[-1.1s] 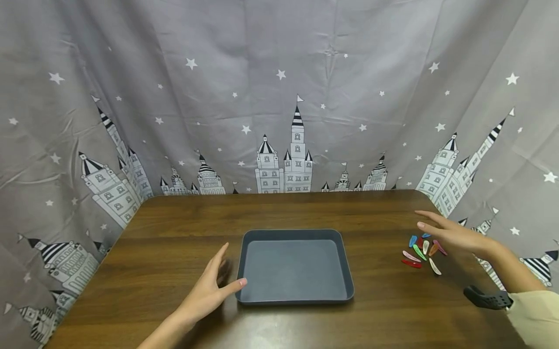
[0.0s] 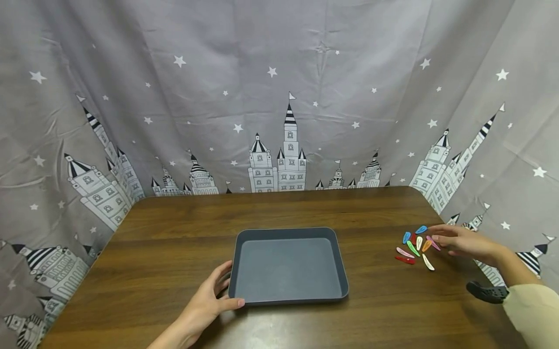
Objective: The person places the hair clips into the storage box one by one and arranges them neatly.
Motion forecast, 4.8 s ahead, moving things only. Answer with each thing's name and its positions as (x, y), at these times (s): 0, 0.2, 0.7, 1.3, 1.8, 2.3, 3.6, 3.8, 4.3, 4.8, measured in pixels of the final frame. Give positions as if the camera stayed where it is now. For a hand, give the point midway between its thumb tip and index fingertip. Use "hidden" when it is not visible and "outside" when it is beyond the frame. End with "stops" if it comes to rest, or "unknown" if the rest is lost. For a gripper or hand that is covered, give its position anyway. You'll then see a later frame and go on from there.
bright pink hair clip: (432, 243) (432, 243) (432, 238) (435, 236) (414, 230) (384, 227) (313, 231) (302, 234) (273, 247) (260, 254)
right hand: (418, 234) (417, 237) (419, 239) (418, 231) (398, 225) (370, 223) (300, 227) (290, 230) (262, 242) (250, 250)

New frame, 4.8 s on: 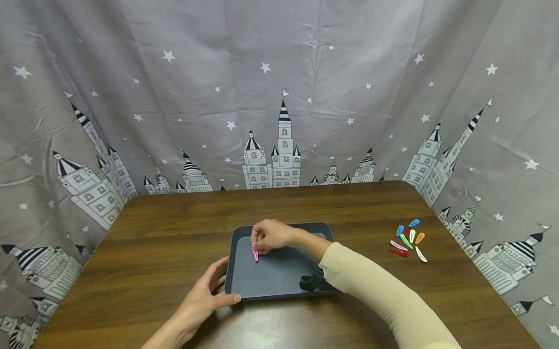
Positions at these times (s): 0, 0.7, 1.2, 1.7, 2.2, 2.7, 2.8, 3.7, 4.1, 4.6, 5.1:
bright pink hair clip: (255, 252) (239, 262) (239, 263) (237, 266) stops
right hand: (244, 247) (231, 255) (231, 257) (236, 257) (252, 249) (277, 241) (284, 239) (336, 231) (363, 231) (399, 241) (410, 259)

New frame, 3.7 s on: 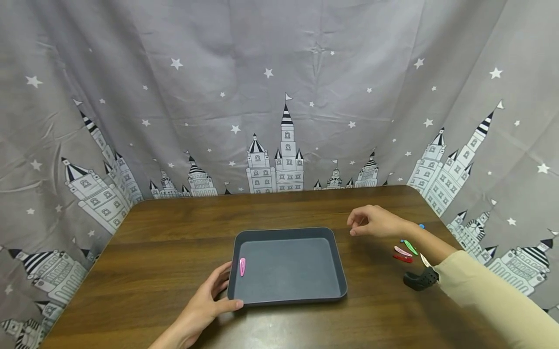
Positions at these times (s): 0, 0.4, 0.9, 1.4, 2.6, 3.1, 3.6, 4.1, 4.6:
white hair clip: (425, 261) (425, 261) (425, 261) (426, 259) (403, 238) (375, 232) (347, 232) (321, 233) (296, 240)
right hand: (339, 230) (366, 230) (403, 241) (415, 259) (392, 239) (362, 233) (338, 230) (310, 231) (284, 239)

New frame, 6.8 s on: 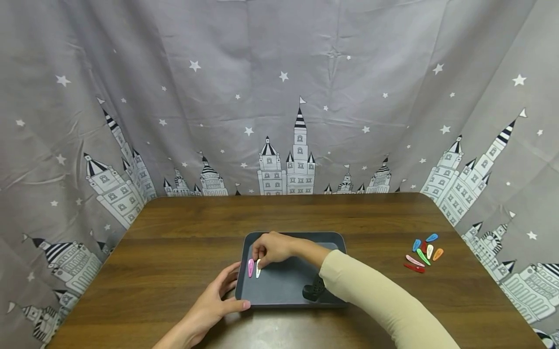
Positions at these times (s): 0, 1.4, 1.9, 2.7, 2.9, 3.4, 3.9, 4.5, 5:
right hand: (247, 264) (305, 241) (329, 240) (372, 231) (383, 227) (409, 230) (429, 241) (427, 249) (429, 252)

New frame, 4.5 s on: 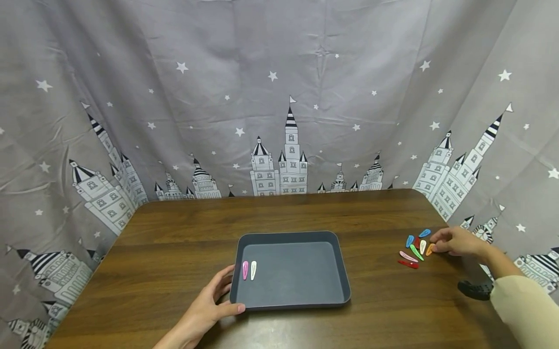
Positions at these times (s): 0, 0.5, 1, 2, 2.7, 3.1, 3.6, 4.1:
orange hair clip: (430, 249) (430, 249) (431, 243) (386, 234) (350, 237) (329, 241) (313, 247) (297, 252)
right hand: (420, 245) (422, 248) (423, 238) (375, 228) (339, 234) (318, 237) (302, 242) (286, 247)

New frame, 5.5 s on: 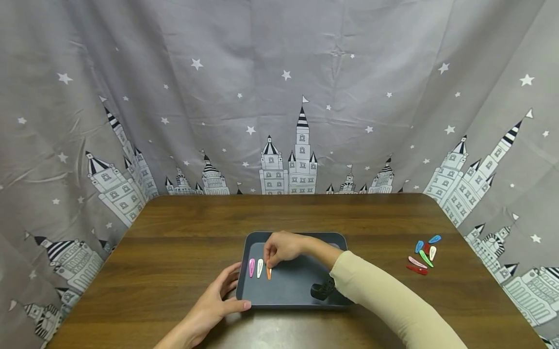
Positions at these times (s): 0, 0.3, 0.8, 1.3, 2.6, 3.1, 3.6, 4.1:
right hand: (258, 265) (257, 264) (257, 264) (260, 261) (303, 240) (338, 228) (369, 219) (399, 220)

